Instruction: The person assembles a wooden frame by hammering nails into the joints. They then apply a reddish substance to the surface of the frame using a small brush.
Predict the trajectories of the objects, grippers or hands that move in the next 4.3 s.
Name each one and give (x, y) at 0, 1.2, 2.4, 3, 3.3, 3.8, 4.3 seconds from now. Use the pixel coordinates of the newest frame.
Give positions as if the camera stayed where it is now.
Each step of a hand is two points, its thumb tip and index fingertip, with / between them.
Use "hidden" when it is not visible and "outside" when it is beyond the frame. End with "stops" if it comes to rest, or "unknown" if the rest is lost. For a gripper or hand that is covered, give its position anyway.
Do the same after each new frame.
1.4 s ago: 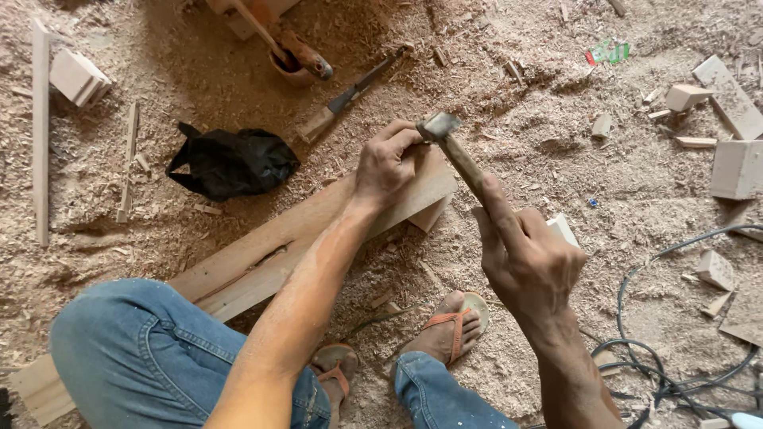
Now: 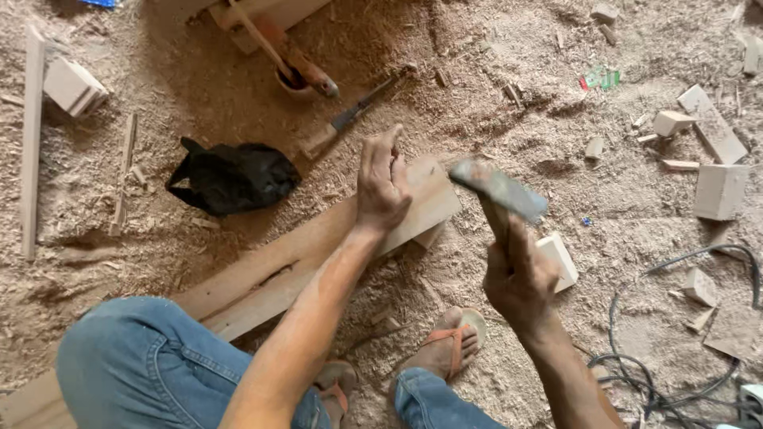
wooden-handled hammer: (496, 212) (497, 259) (537, 281) (504, 242) (509, 239) (521, 289) (534, 302)
long wooden box frame: (253, 292) (253, 292) (253, 292) (253, 292) (253, 292) (267, 265) (292, 257)
small steel nail: hidden (472, 279) (463, 203) (462, 206) (457, 210) hidden hidden
left hand: (392, 158)/(400, 126) (477, 305)/(482, 255) (466, 207)/(463, 202) (464, 212)/(461, 205) (462, 217)/(458, 205) (358, 212)/(372, 149) (353, 212)/(383, 164)
right hand: (485, 227)/(492, 194) (471, 292)/(464, 286) (522, 293)/(540, 275) (503, 276)/(519, 249) (513, 277)/(528, 250) (518, 324)/(531, 299) (530, 337)/(544, 314)

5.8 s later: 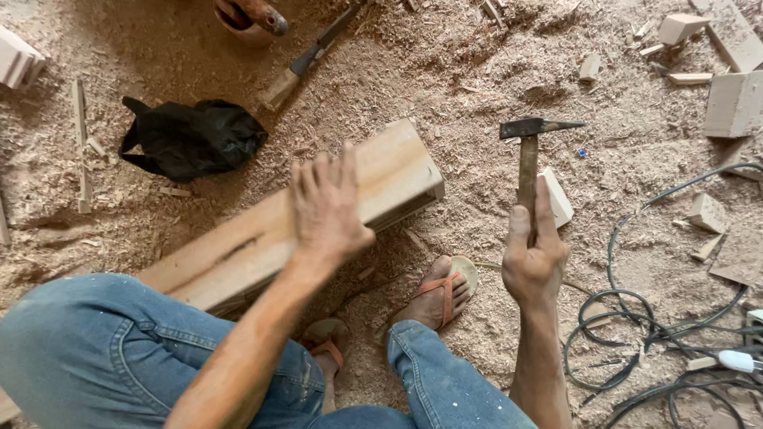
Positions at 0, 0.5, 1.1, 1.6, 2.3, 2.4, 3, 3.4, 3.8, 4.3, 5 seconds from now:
wooden-handled hammer: (527, 169) (503, 255) (502, 225) (481, 203) (497, 238) (487, 255) (460, 213) (489, 173) (493, 208) (501, 179) (519, 166)
long wooden box frame: (232, 260) (242, 278) (241, 271) (242, 270) (238, 264) (245, 266) (245, 274) (250, 277) (265, 268) (257, 285) (258, 292)
left hand: (359, 233)/(347, 145) (370, 238)/(352, 158) (371, 241)/(355, 157) (381, 242)/(356, 157) (379, 241)/(357, 159) (372, 237)/(362, 159) (367, 239)/(359, 160) (390, 244)/(358, 158) (361, 244)/(328, 215) (378, 242)/(369, 233) (317, 204)/(327, 197)
right hand: (521, 218)/(543, 183) (505, 277)/(524, 257) (503, 263)/(513, 236) (494, 255)/(498, 220) (501, 258)/(498, 233) (491, 267)/(483, 244) (469, 251)/(474, 220) (487, 213)/(508, 178) (483, 239)/(498, 219) (488, 214)/(500, 193) (525, 189)/(509, 204)

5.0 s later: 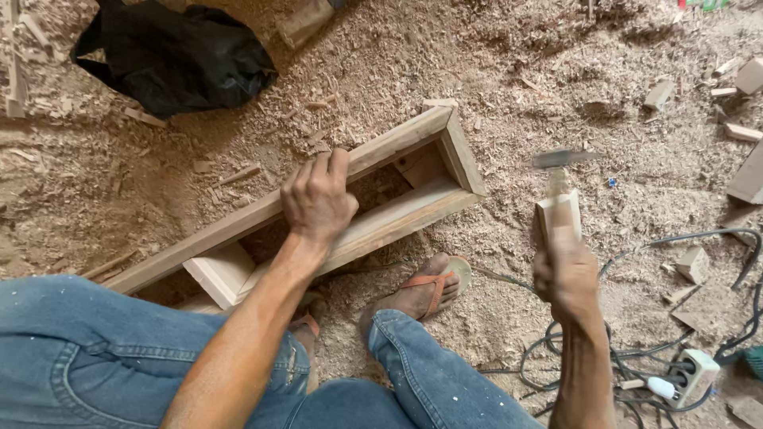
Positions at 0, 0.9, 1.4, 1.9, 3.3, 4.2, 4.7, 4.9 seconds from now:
wooden-handled hammer: (560, 197) (500, 205) (567, 148) (473, 146) (491, 153) (526, 185) stops
long wooden box frame: (232, 262) (236, 270) (232, 271) (221, 273) (225, 269) (223, 253) (183, 257) (208, 252)
left hand: (320, 173)/(334, 169) (322, 185)/(336, 171) (321, 169)/(330, 166) (314, 170)/(328, 170) (320, 201)/(333, 163) (277, 263)/(279, 145) (278, 241)/(334, 160) (314, 244)/(328, 156)
right hand: (560, 226)/(532, 230) (508, 244)/(508, 213) (566, 174)/(577, 143) (511, 169)/(502, 141) (504, 190)/(495, 159) (521, 220)/(530, 190) (519, 211)/(530, 180) (518, 214)/(529, 184)

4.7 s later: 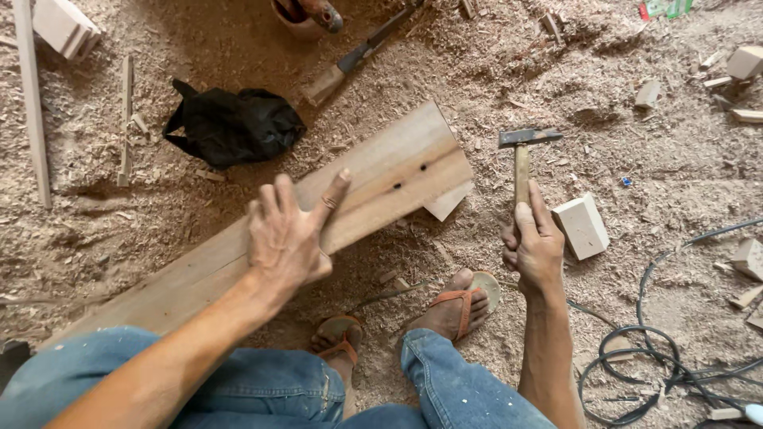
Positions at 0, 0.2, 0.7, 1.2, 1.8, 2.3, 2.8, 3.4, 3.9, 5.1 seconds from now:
wooden-handled hammer: (522, 174) (525, 179) (547, 206) (533, 213) (526, 209) (549, 207) (503, 183) (504, 187) (488, 189) (551, 192)
long wooden box frame: (238, 262) (257, 262) (270, 253) stops
small steel nail: hidden hidden hidden hidden hidden (270, 136) (207, 137) (180, 124) (395, 192) (471, 209)
left hand: (311, 254)/(345, 173) (342, 256)/(344, 176) (242, 126)/(235, 120) (265, 148)/(251, 138) (232, 139)/(223, 134) (253, 122)/(256, 118) (194, 113)/(193, 113) (176, 110)/(175, 109) (387, 194)/(396, 195) (459, 204)/(461, 202)
right hand: (521, 207)/(530, 180) (521, 210)/(530, 184) (540, 238)/(550, 214) (525, 246)/(536, 221) (516, 242)/(531, 217) (518, 238)/(515, 245) (474, 229)/(476, 227) (477, 232)/(477, 236) (442, 237)/(457, 242) (483, 221)/(494, 220)

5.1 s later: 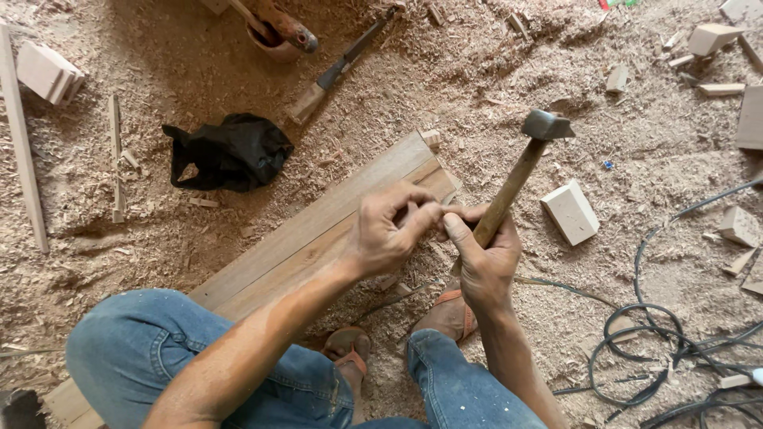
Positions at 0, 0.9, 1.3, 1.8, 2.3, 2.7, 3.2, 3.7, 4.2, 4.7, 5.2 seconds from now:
wooden-handled hammer: (515, 181) (445, 159) (430, 149) (511, 156) (442, 159) (436, 155) (437, 177) (485, 197) (526, 188) (470, 217) (484, 206)
small steel nail: (442, 207) (411, 138) (408, 142) stops
small steel nail: hidden hidden hidden hidden hidden hidden hidden (445, 216) (430, 175) (434, 177) (439, 178)
left hand: (429, 205)/(432, 202) (408, 147)/(405, 142) (408, 147)/(405, 142) (357, 153)/(359, 120) (360, 153)/(363, 125) (362, 146)/(373, 132) (403, 185)/(401, 148) (439, 221)/(444, 213) (432, 183)/(428, 172) (433, 188)/(430, 172) (434, 191)/(427, 170)
right hand: (455, 218)/(465, 215) (463, 198)/(466, 158) (461, 196)/(452, 153) (462, 192)/(451, 157) (457, 195)/(448, 155) (455, 195)/(450, 158) (416, 216)/(414, 212) (452, 229)/(446, 226) (489, 218)/(487, 208) (485, 251)/(494, 216) (494, 245)/(491, 210)

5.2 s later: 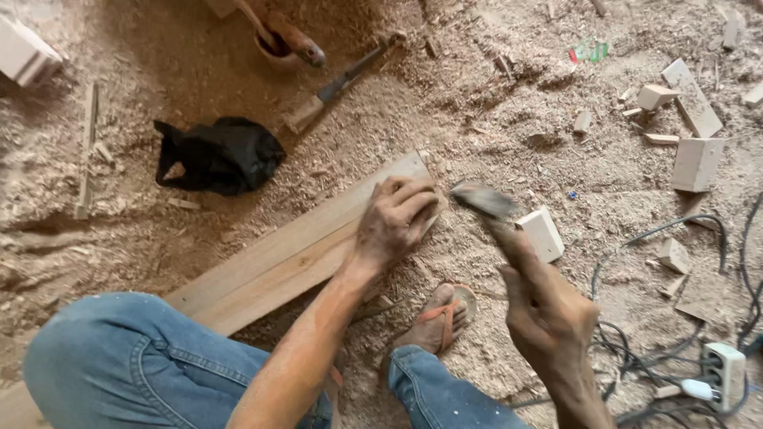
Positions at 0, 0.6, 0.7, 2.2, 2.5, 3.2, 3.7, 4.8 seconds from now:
wooden-handled hammer: (498, 226) (470, 217) (537, 253) (506, 225) (487, 241) (487, 227) (494, 227) (491, 220)
long wooden box frame: (238, 291) (239, 285) (243, 289) (242, 284) (233, 273) (233, 260) (234, 260) (263, 260)
left hand: (438, 209)/(433, 189) (408, 190)/(384, 150) (393, 190)/(385, 151) (363, 224)/(406, 187) (351, 210)/(390, 158) (356, 190)/(387, 151) (301, 213)/(317, 180) (316, 215)/(325, 191)
right hand: (503, 263)/(508, 231) (490, 255)/(488, 226) (528, 262)/(527, 233) (502, 254)/(522, 228) (489, 271)/(497, 249) (481, 253)/(479, 254) (485, 256)/(487, 263) (495, 237)/(502, 217)

